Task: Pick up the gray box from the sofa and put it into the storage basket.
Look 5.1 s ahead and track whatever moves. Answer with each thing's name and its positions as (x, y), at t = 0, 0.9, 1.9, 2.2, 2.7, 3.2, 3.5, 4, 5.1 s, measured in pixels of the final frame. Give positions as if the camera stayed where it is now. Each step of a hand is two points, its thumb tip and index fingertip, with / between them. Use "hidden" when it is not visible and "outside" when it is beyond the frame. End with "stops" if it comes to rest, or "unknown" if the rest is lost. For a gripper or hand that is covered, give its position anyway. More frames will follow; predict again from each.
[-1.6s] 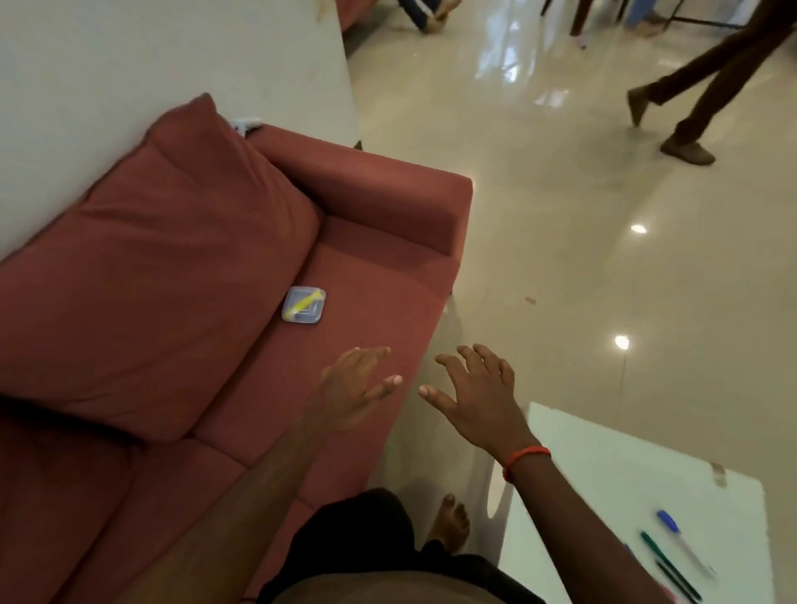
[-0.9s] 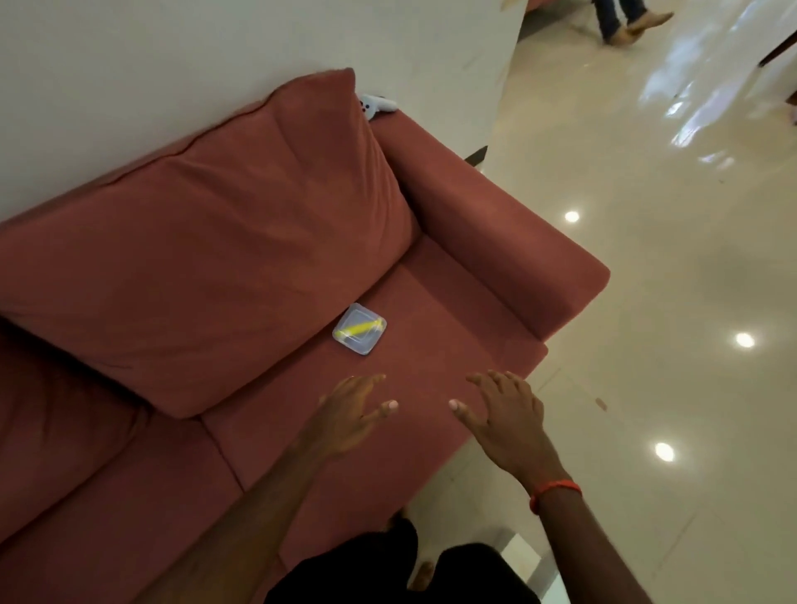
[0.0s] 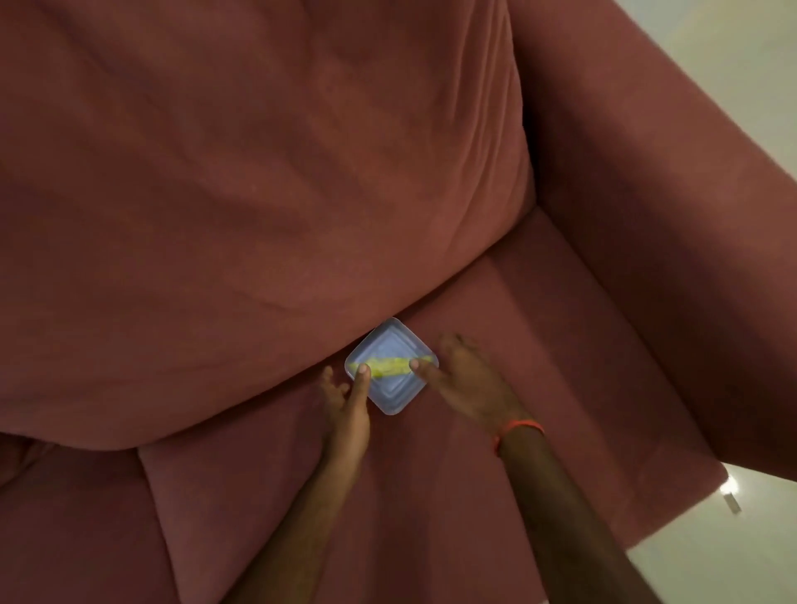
gray square lidded box: (391, 366) (426, 506) hidden hidden hidden hidden hidden hidden hidden
left hand: (365, 366)/(335, 361) (365, 445)/(370, 466) unknown
right hand: (414, 360)/(436, 367) (483, 537)/(483, 527) unknown

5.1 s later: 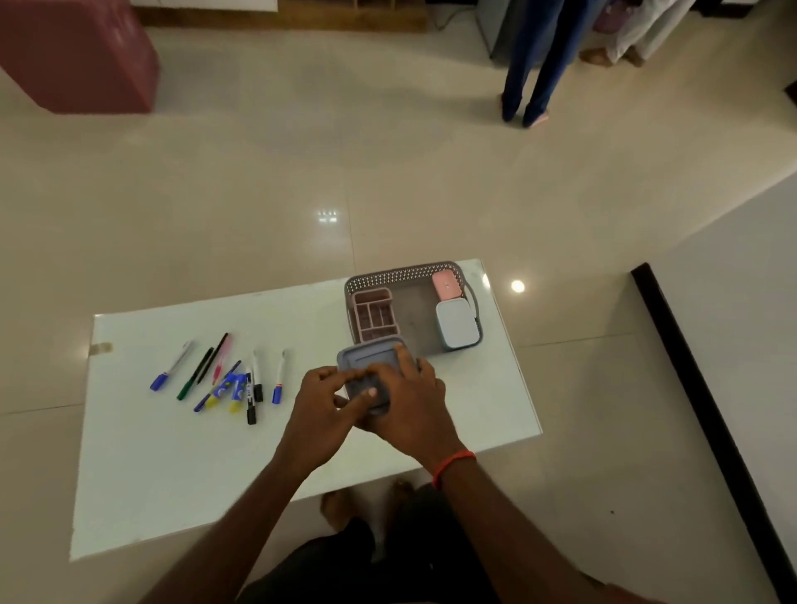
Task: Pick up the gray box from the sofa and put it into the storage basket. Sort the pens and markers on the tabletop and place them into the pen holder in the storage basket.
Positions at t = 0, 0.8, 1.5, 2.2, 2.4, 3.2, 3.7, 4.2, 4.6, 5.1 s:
gray square lidded box: (372, 367) (423, 308) (412, 294) (399, 367) stops
white marker with blue cap: (279, 377) (279, 377) (279, 377) (279, 377) (279, 377) (279, 377) (281, 374) (284, 418) (359, 402) (381, 409)
white marker with black cap: (257, 376) (257, 376) (257, 376) (257, 376) (257, 376) (257, 376) (268, 380) (270, 380) (288, 397) (346, 419)
left hand: (370, 390)/(364, 367) (430, 325)/(424, 315) (388, 348)/(385, 335) (382, 356)/(377, 346) (364, 376)/(359, 368) (279, 410)/(259, 384) (280, 420)/(274, 402) (277, 408)/(275, 398) (281, 402)/(280, 398) (345, 419)/(338, 417)
right hand: (350, 414)/(369, 368) (408, 330)/(419, 309) (405, 313)/(411, 303) (407, 384)/(408, 376) (401, 405)/(403, 396) (310, 457)/(310, 447) (277, 399)/(276, 379) (288, 433)/(284, 418) (355, 408)/(360, 396) (375, 411)/(376, 400)

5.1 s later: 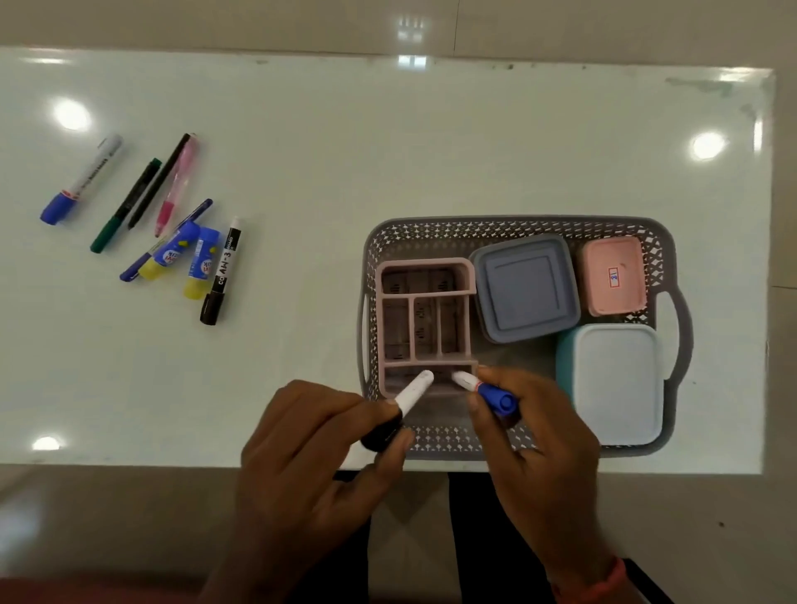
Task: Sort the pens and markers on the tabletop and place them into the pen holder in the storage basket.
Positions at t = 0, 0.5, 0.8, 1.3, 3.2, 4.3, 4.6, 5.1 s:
white marker with blue cap: (81, 179) (81, 179) (81, 179) (81, 179) (297, 382) (420, 405) (406, 399) (406, 399)
white marker with black cap: (398, 410) (442, 398) (445, 412) (385, 396) stops
black-labeled marker with black cap: (222, 273) (222, 273) (222, 273) (222, 273) (466, 422) (446, 394) (458, 390) (458, 390)
blue and yellow glue stick: (169, 250) (169, 250) (169, 250) (169, 250) (169, 250) (169, 250) (169, 250) (304, 368)
left hand: (400, 422)/(381, 407) (448, 400)/(441, 374) (451, 422)/(449, 376) (177, 310)/(169, 295) (257, 395)/(237, 354) (410, 416)/(428, 369) (404, 436)/(391, 360) (297, 390)/(299, 367)
right hand: (473, 402)/(479, 372) (465, 394)/(473, 366) (481, 434)/(521, 399) (206, 371)/(199, 347) (448, 489)/(418, 436) (465, 402)/(455, 374) (479, 426)/(521, 394) (297, 390)/(299, 337)

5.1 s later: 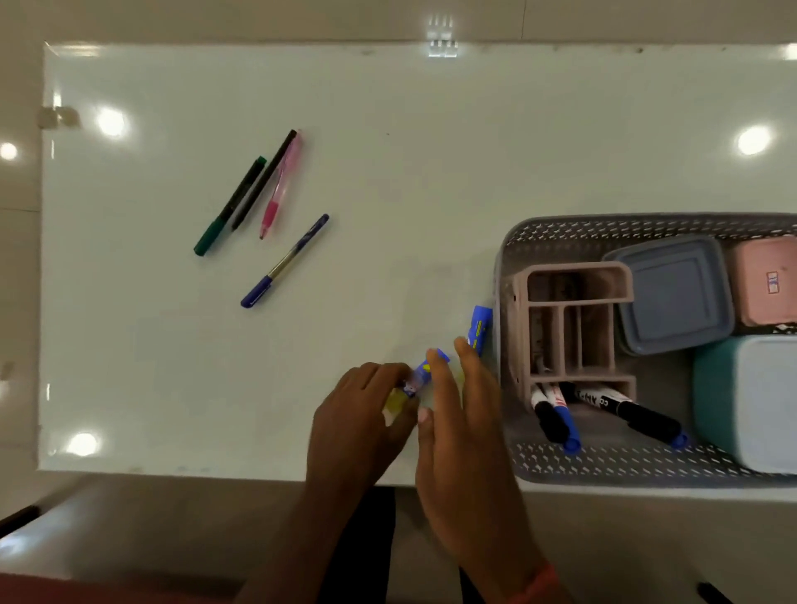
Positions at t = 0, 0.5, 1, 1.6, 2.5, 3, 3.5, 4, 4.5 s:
blue and yellow glue stick: (417, 380) (361, 336) (539, 307) (576, 326) (577, 336) stops
blue and yellow glue stick: (477, 334) (435, 333) (603, 417) (608, 370) (582, 358) stops
blue ballpoint pen: (285, 262) (285, 262) (285, 262) (285, 262) (291, 254) (326, 284) (335, 144) (291, 201) (313, 250)
pink pen: (280, 187) (280, 187) (280, 187) (280, 187) (280, 187) (280, 187) (288, 224) (144, 249) hidden
left hand: (412, 405)/(413, 379) (351, 357)/(343, 336) (543, 324)/(521, 289) (579, 332)/(589, 319) (260, 282)/(259, 282) (282, 220)/(261, 214) (261, 254)/(256, 256) (82, 270)/(81, 257) (167, 210)/(154, 204)
right hand: (425, 405)/(429, 348) (418, 380)/(419, 346) (570, 473)/(542, 399) (595, 387)/(610, 359) (269, 353)/(281, 334) (298, 295)/(294, 282) (317, 155)/(295, 127) (247, 205)/(245, 197) (290, 249)/(278, 237)

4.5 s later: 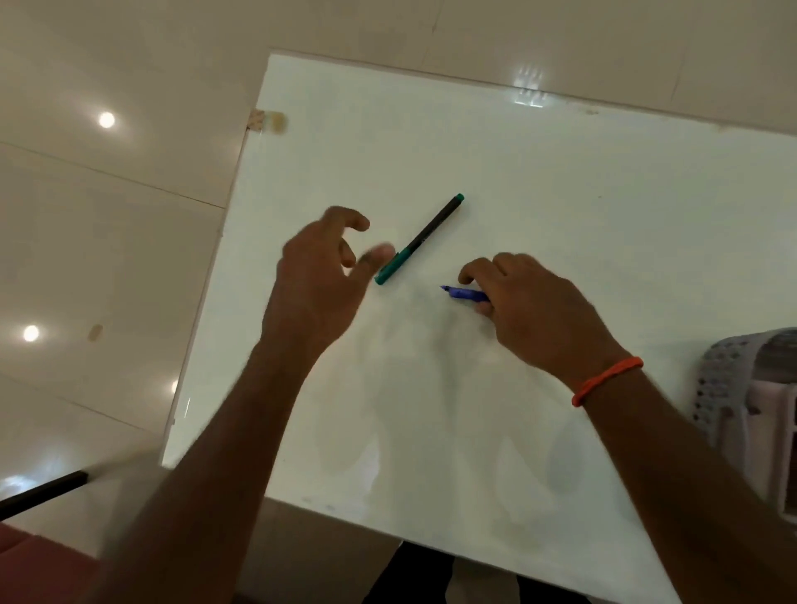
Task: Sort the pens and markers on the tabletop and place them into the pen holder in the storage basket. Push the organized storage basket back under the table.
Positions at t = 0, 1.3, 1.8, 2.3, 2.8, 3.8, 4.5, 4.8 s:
gray perforated storage basket: (751, 411) (751, 411) (751, 411) (751, 411) (751, 411) outside outside outside
white marker with blue cap: outside outside outside outside outside outside (737, 533) outside
white marker with black cap: outside outside outside outside outside outside (735, 521) outside
blue and yellow glue stick: outside outside outside outside outside outside (776, 438) outside
blue and yellow glue stick: outside outside outside outside outside outside (768, 464) outside
blue ballpoint pen: (473, 295) outside outside outside outside outside outside outside
pink pen: hidden outside outside outside outside outside (743, 371) outside
green pen: (420, 239) outside outside outside outside outside outside hidden
left hand: (386, 239)/(370, 230) outside outside outside outside outside/(715, 427) (779, 410)/(707, 443) outside/(770, 501)
right hand: (478, 297)/(467, 282) outside outside outside outside outside outside outside

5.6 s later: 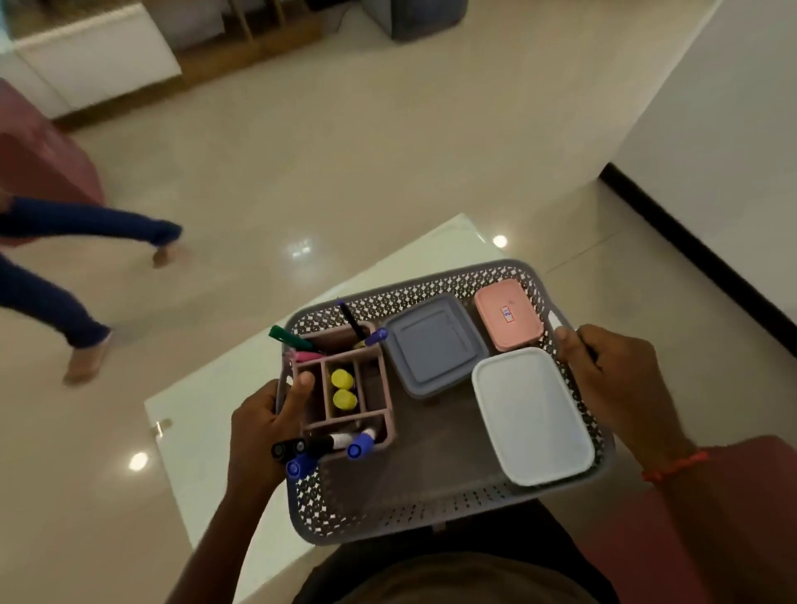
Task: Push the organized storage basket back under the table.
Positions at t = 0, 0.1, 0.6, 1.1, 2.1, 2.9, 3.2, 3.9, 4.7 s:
gray square lidded box: (433, 345) (455, 348) (554, 346) (729, 378) outside outside outside outside outside
gray perforated storage basket: (442, 402) (455, 408) (516, 411) (601, 424) (715, 414) outside outside outside outside
white marker with blue cap: (362, 443) (360, 448) (424, 427) (548, 427) (723, 365) outside outside outside outside
white marker with blue cap: (305, 463) (317, 463) (378, 431) (511, 423) (702, 342) outside outside outside outside
white marker with black cap: (289, 450) (299, 451) (361, 414) (499, 401) (697, 320) outside outside outside outside
black-labeled marker with black cap: (324, 445) (333, 445) (392, 417) (519, 410) (698, 338) outside outside outside outside
blue and yellow glue stick: (342, 380) (356, 378) (424, 356) (549, 356) (735, 317) outside outside outside outside
blue and yellow glue stick: (345, 400) (358, 401) (423, 378) (547, 379) (730, 333) outside outside outside outside
blue ballpoint pen: (371, 339) (387, 338) (461, 322) (571, 325) (747, 313) outside outside outside outside
pink pen: (309, 356) (321, 352) (388, 319) (496, 312) (676, 277) (774, 240) outside outside outside
thin black pen: (351, 320) (368, 317) (456, 293) (606, 298) outside outside outside outside outside
green pen: (293, 339) (308, 336) (389, 295) (548, 294) (788, 248) outside outside outside outside
left hand: (301, 376)/(301, 411) (313, 369)/(311, 409) (378, 340)/(369, 375) (483, 327)/(465, 366) (649, 283)/(617, 312) (755, 251)/(701, 274) outside/(753, 265) outside/(785, 187) outside
right hand: (562, 329)/(589, 369) (590, 338)/(617, 381) (690, 375)/(693, 417) outside outside outside outside outside outside

